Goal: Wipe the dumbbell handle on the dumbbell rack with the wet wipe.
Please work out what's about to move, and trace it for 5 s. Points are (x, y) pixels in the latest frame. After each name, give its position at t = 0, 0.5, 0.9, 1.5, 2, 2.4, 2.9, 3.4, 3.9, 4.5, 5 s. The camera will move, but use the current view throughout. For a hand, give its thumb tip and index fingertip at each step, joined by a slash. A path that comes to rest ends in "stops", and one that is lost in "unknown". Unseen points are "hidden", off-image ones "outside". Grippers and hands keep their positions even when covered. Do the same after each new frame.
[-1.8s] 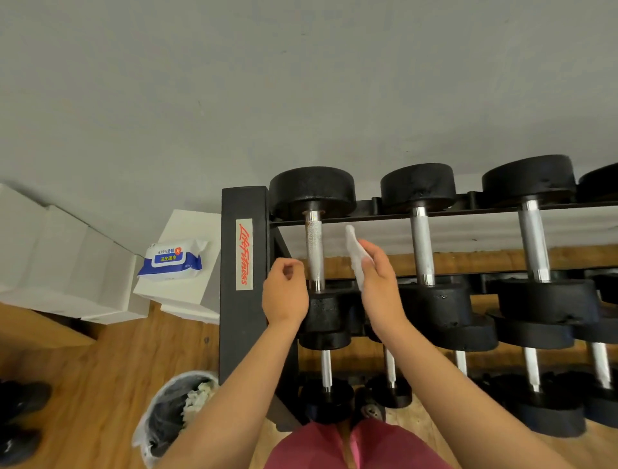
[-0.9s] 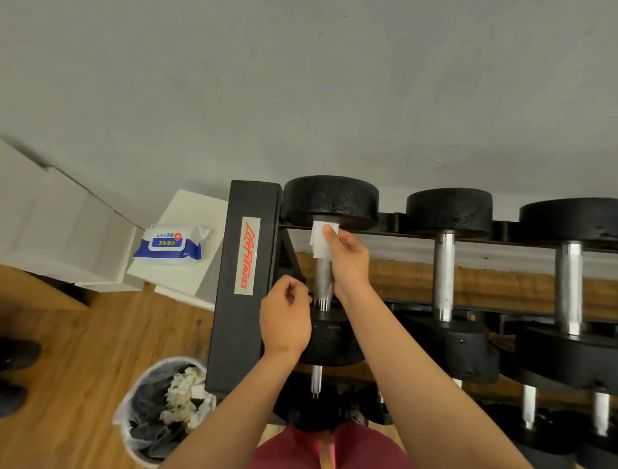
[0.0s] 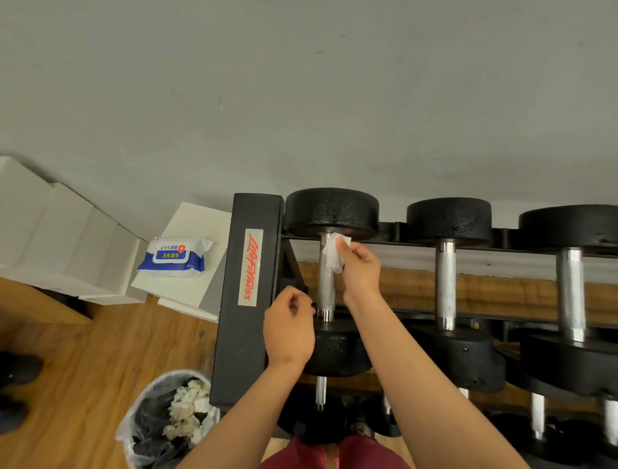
white wet wipe: (333, 251) (329, 259) (330, 260) (333, 263) (336, 261) (335, 265) (340, 272) (332, 269) (343, 291) (338, 283) (337, 282)
right hand: (337, 241)/(334, 246) (331, 247)/(332, 250) (332, 250)/(335, 254) (334, 248)/(339, 258) (336, 251)/(341, 257) (334, 257)/(341, 264) (337, 265)/(334, 270) (330, 262)/(330, 268) (338, 278)/(344, 284) (339, 269)/(332, 269) (337, 269)/(342, 260)

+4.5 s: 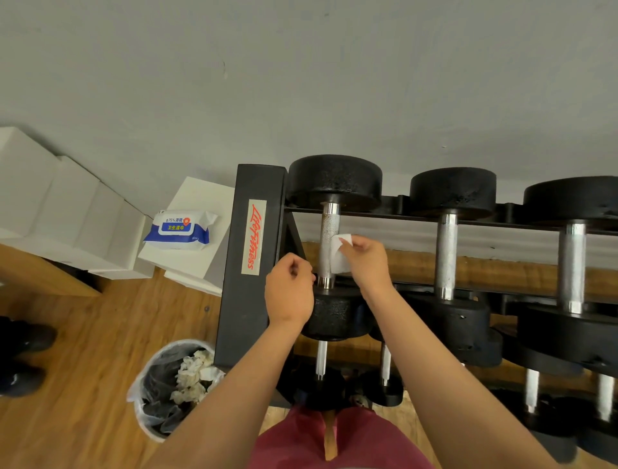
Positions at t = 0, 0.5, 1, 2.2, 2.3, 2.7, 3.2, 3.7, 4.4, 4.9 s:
white wet wipe: (339, 253) (338, 252) (328, 250) (333, 264) (334, 267) (328, 273) (331, 273) (329, 270) (337, 224) (338, 222)
right hand: (340, 239)/(333, 240) (338, 239)/(344, 231) (322, 240)/(329, 234) (333, 254)/(342, 261) (332, 260)/(340, 263) (326, 281)/(334, 275) (331, 280)/(337, 269) (323, 268)/(330, 260) (334, 210)/(340, 210) (335, 211)/(340, 213)

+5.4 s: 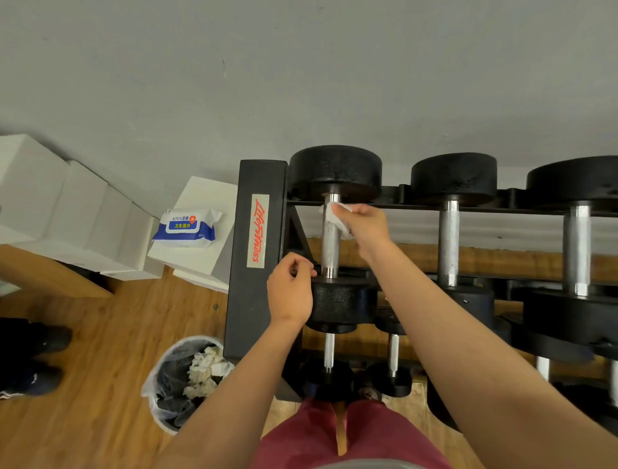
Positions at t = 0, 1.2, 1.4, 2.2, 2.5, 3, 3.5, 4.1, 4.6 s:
white wet wipe: (336, 217) (324, 278) (304, 268) (322, 268) (326, 268) (317, 259) (331, 262) (329, 268) (325, 265)
left hand: (303, 262)/(315, 268) (321, 271)/(323, 269) (296, 252)/(295, 256) (306, 270)/(316, 254) (321, 261)/(316, 251) (339, 262)/(322, 253) (333, 259)/(321, 267) (336, 275)/(317, 274) (330, 275)/(322, 268)
right hand: (331, 207)/(338, 209) (309, 277)/(313, 265) (316, 268)/(326, 272) (335, 269)/(345, 280) (335, 267)/(338, 272) (361, 242)/(347, 253) (358, 244)/(344, 255) (363, 255)/(350, 263) (362, 256)/(349, 262)

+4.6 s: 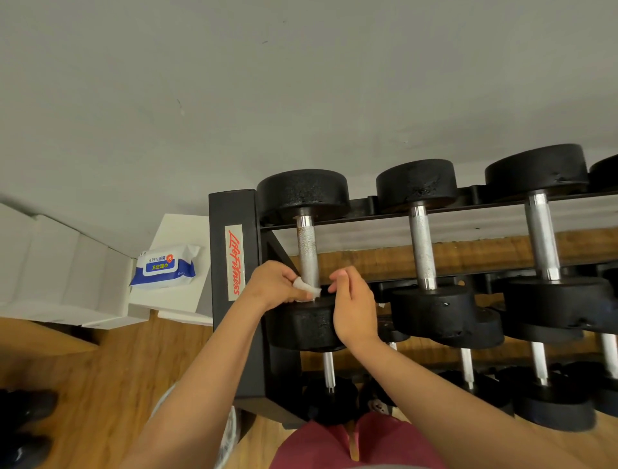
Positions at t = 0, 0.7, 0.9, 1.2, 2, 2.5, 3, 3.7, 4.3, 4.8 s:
white wet wipe: (306, 287) (304, 286) (311, 284) (310, 284) (302, 279) (307, 274) (301, 266) (309, 259) (309, 253) (304, 258)
left hand: (312, 297)/(303, 291) (312, 297)/(303, 293) (320, 298)/(306, 294) (321, 292)/(310, 292) (307, 279)/(303, 274) (310, 271)/(306, 269) (309, 261)/(299, 254) (311, 250)/(297, 241) (305, 254)/(294, 242) (299, 246)/(301, 249)

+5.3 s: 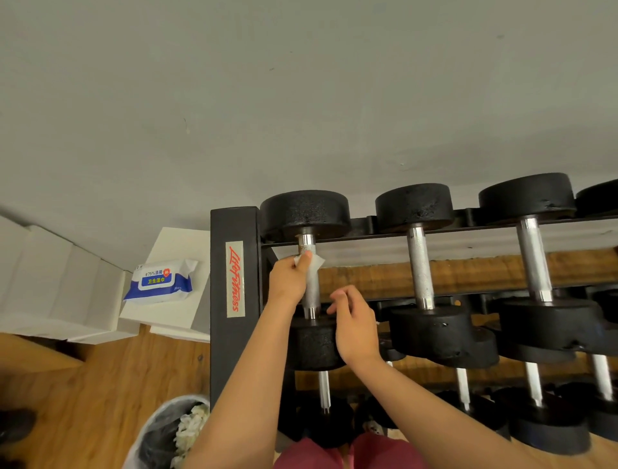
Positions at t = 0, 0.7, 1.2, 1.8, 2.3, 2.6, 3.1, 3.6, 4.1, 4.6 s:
white wet wipe: (312, 262) (309, 254) (308, 244) (296, 249) (304, 247) (306, 261) (309, 274) (309, 288) (308, 292) (394, 323)
left hand: (307, 250)/(313, 266) (304, 247)/(311, 262) (308, 234)/(309, 241) (300, 244)/(305, 262) (313, 245)/(313, 249) (315, 268)/(315, 265) (323, 288)/(316, 273) (323, 309)/(319, 288) (311, 302)/(305, 292) (385, 333)/(394, 309)
right hand: (338, 292)/(328, 301) (338, 293)/(327, 303) (338, 294)/(327, 302) (338, 295)/(327, 302) (339, 296)/(327, 303) (339, 295)/(327, 304) (339, 296)/(327, 303) (340, 296)/(328, 303) (339, 294)/(330, 301) (396, 320)/(398, 309)

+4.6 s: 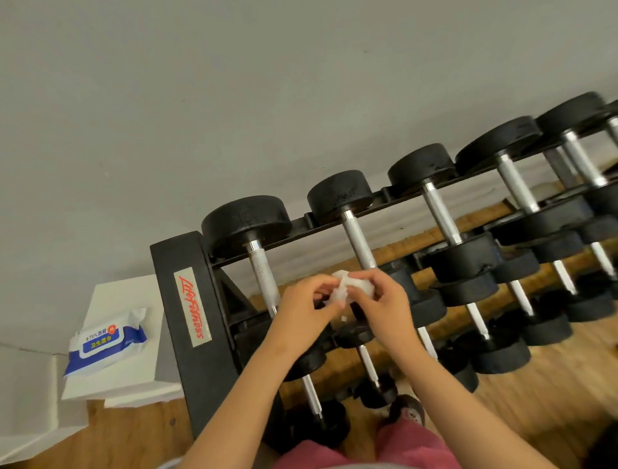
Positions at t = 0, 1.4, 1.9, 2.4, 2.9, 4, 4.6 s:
white wet wipe: (349, 289) (409, 284) (400, 275) (338, 190) (313, 213) (360, 221) (354, 224)
left hand: (343, 299)/(345, 278) (360, 296)/(351, 284) (358, 263)/(359, 258) (363, 256)/(366, 257) stops
right hand: (350, 287)/(348, 277) (427, 286)/(407, 261) (413, 265)/(394, 245) (349, 205)/(339, 180) (326, 211)/(312, 200) (369, 218)/(358, 219) (352, 218)/(351, 219)

